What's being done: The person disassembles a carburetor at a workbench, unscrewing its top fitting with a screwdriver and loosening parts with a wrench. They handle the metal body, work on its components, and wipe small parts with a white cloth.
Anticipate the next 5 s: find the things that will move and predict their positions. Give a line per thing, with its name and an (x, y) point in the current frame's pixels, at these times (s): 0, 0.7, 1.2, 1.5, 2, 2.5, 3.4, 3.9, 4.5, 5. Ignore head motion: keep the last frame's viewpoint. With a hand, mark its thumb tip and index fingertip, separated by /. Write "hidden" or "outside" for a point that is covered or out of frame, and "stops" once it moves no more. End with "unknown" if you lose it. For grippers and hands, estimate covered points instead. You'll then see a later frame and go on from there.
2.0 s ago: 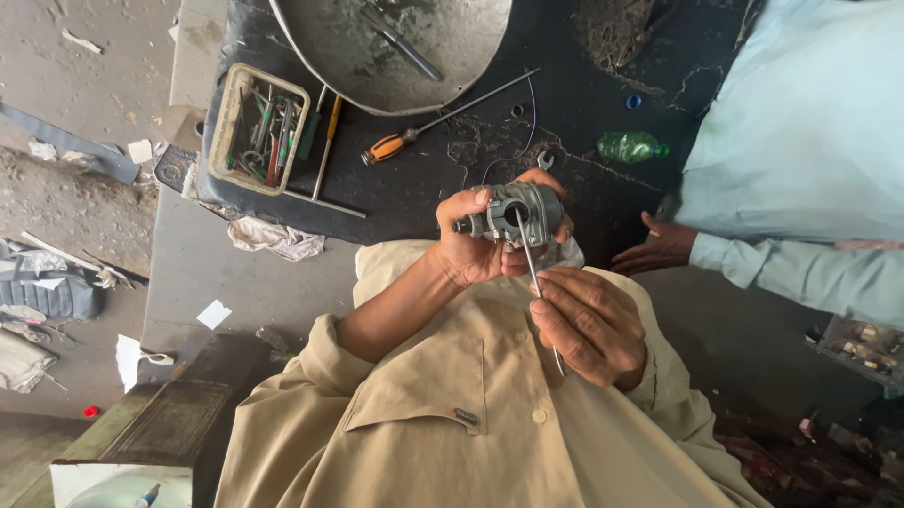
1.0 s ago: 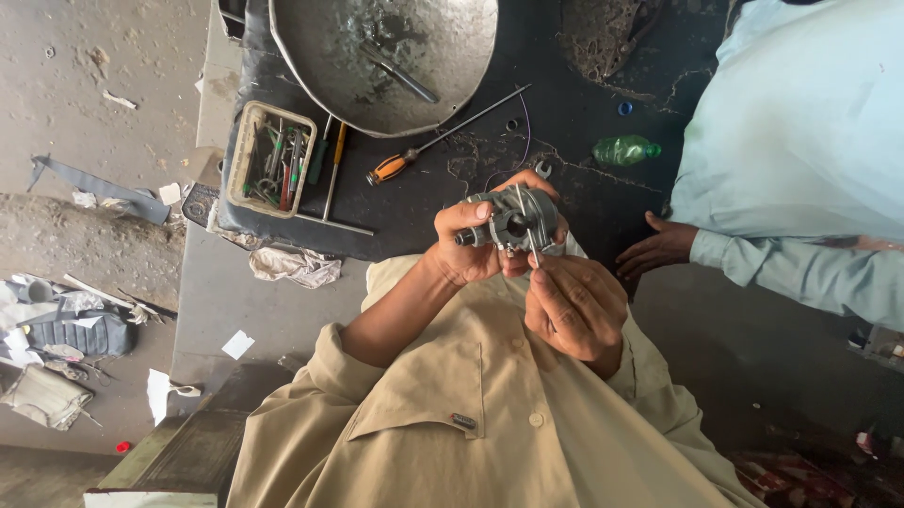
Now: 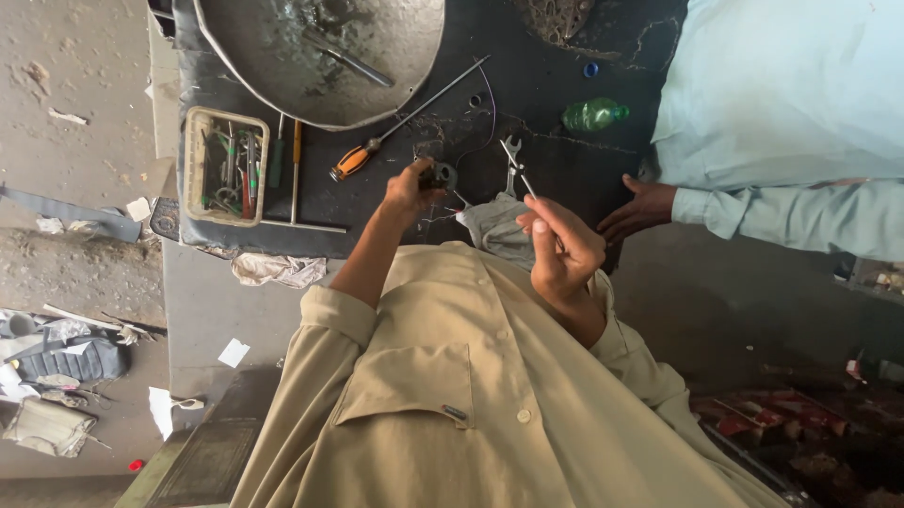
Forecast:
metal carburetor body: (436, 176) (423, 161) stops
thin metal rod: (530, 188) (487, 148) (465, 171) (461, 208) (465, 169) (495, 177) hidden hidden hidden (373, 175)
small dark metal ring: (518, 168) (485, 146) (466, 156) (465, 161) (462, 170) (489, 184) (480, 186) (478, 166) (499, 166) (513, 165)
white cloth: (499, 227) (499, 227) (520, 218) (526, 214) (564, 218) (517, 176) (469, 146) (455, 124) (436, 151) (470, 154)
left hand: (426, 158)/(433, 171) (482, 165)/(493, 158) (468, 169)/(477, 176) (465, 188)/(459, 191) (458, 171)/(463, 184) (476, 187)/(482, 201) (463, 183)/(462, 203) (462, 167)/(458, 193) (448, 189)/(455, 180) (366, 182)/(363, 161)
right hand: (541, 218)/(535, 200) (508, 180)/(514, 168) (533, 204)/(547, 184) (546, 207)/(551, 205) (577, 205)/(564, 210) (517, 194)/(497, 170) (496, 191)/(478, 180) (485, 174)/(483, 166) (467, 188)/(462, 161) (522, 175)/(506, 165)

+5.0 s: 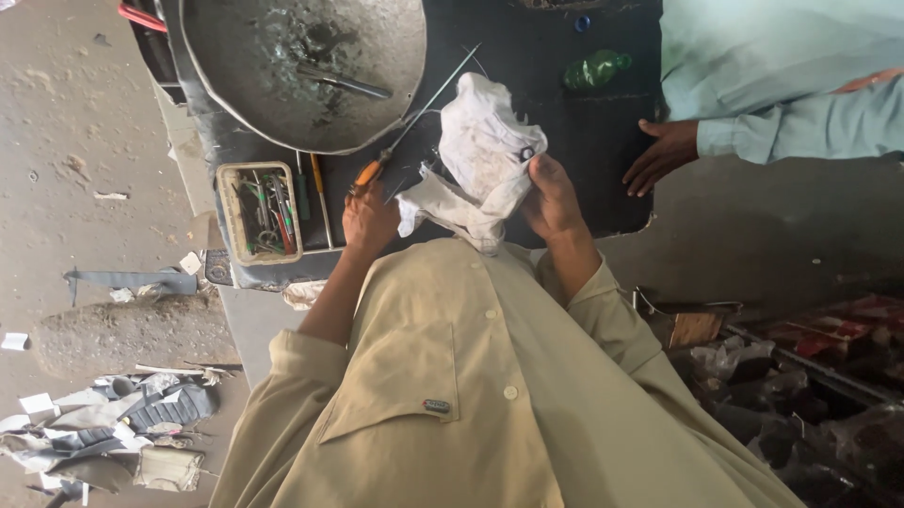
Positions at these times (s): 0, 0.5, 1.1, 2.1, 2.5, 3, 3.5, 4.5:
small dark metal ring: (527, 152) (528, 172) (524, 172) (545, 251) (546, 275) (536, 258) (533, 269) (535, 254)
white cloth: (476, 162) (490, 171) (485, 181) (469, 209) (468, 224) (459, 221) (452, 225) (437, 218)
left hand: (391, 198)/(384, 179) (493, 155)/(492, 130) (494, 160)/(506, 160) (537, 282)/(518, 222) (534, 291)/(531, 253) (527, 274)/(517, 241) (521, 274)/(513, 247) (520, 261)/(511, 243)
right hand: (537, 161)/(519, 154) (537, 175)/(516, 160) (530, 168)/(532, 156) (545, 248)/(551, 236) (538, 264)/(561, 261) (552, 272)/(550, 239) (538, 278)/(544, 253) (539, 264)/(542, 241)

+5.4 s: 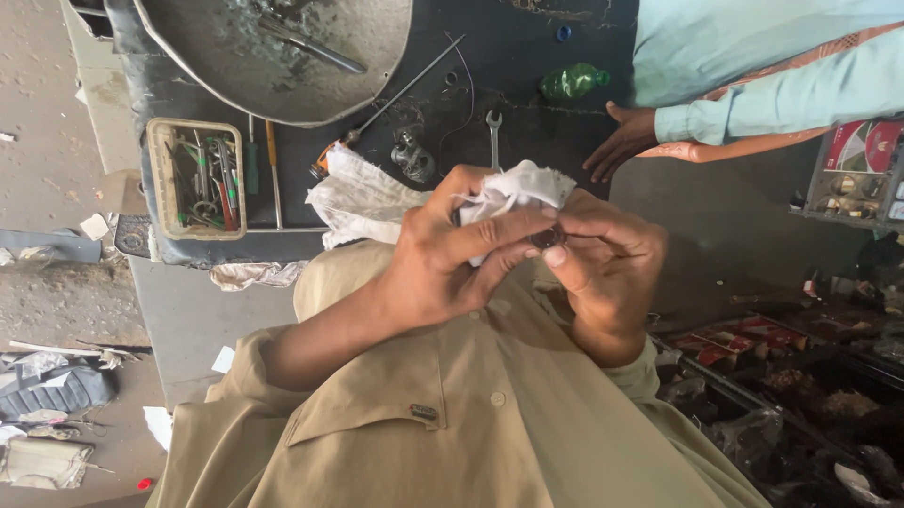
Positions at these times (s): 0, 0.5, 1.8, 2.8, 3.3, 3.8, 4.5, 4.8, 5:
small dark metal ring: (547, 237) (523, 216) hidden (583, 262) (597, 267) (611, 272) (607, 276) (609, 268) (611, 263)
white cloth: (459, 200) (555, 190) (483, 192) (530, 229) (527, 216) (526, 230) (517, 222) (520, 229) (564, 262)
left hand: (532, 244)/(545, 210) (519, 230)/(530, 214) (504, 239)/(506, 230) (573, 281)/(573, 263) (583, 277)/(580, 257) (596, 297)/(602, 284) (602, 299)/(599, 279) (590, 289)/(595, 282) (610, 279)/(605, 246)
right hand: (551, 249)/(554, 226) (648, 168)/(616, 131) (517, 218)/(532, 199) (567, 259)/(568, 238) (576, 246)/(595, 232) (617, 280)/(581, 245) (593, 273)/(583, 255) (624, 271)/(563, 249) (606, 254)/(571, 248)

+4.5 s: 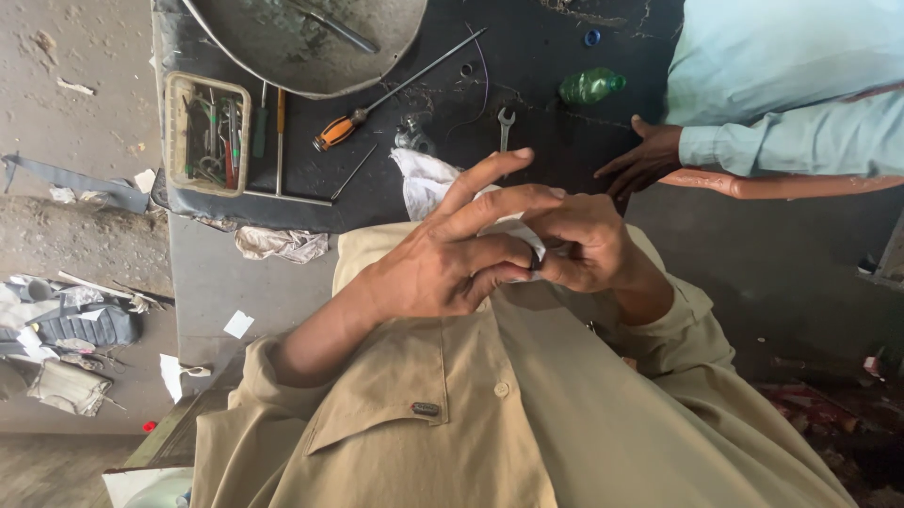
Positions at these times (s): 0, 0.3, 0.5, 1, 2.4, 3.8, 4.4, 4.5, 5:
small dark metal ring: (534, 260) (536, 251) (537, 246) (521, 251) (520, 204) (516, 172) (518, 178) (514, 170) (510, 186)
white cloth: (459, 198) (456, 202) (507, 247) (504, 270) (505, 211) (496, 210) (498, 211) (493, 209) (503, 211)
left hand: (525, 284)/(524, 262) (519, 273)/(523, 266) (536, 263)/(531, 226) (515, 263)/(529, 230) (510, 218)/(510, 187) (509, 170)/(506, 154) (512, 149)/(506, 139) (508, 143)/(502, 136) (509, 197)/(509, 168)
right hand: (529, 260)/(527, 241) (554, 258)/(506, 233) (547, 242)/(519, 234) (523, 245)/(501, 243) (529, 201)/(544, 185) (508, 186)/(513, 162) (513, 192)/(500, 172) (516, 197)/(501, 159) (521, 189)/(521, 170)

